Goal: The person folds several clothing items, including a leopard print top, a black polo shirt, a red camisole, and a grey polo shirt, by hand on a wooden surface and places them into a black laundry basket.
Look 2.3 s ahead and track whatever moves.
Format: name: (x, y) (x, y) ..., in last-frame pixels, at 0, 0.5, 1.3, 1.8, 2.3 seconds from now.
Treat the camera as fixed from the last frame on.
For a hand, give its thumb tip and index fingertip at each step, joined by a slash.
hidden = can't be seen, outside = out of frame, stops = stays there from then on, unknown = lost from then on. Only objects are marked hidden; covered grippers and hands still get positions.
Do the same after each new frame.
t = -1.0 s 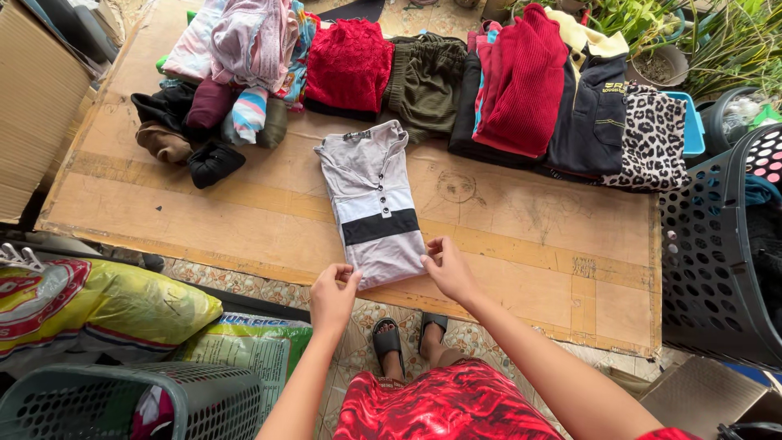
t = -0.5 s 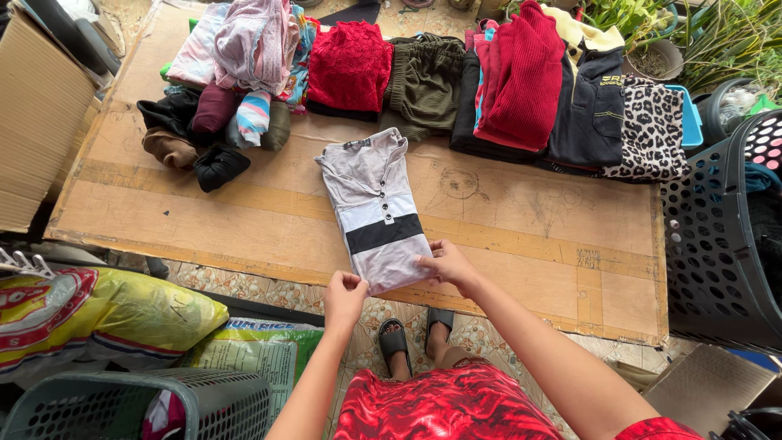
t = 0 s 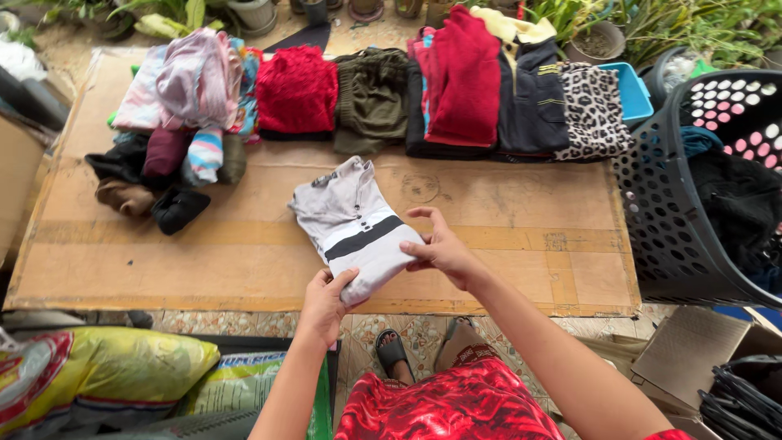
grey polo shirt with black and white stripes: (357, 230) (522, 175) (528, 92) (529, 85) (529, 85)
left hand: (353, 267)/(349, 265) (491, 122)/(500, 130) (504, 150)/(501, 139) (527, 160)/(504, 146) (701, 174)/(702, 160)
right hand: (402, 243)/(405, 226) (591, 107)/(573, 107) (550, 157)/(546, 150) (566, 160)/(563, 152) (683, 187)/(684, 182)

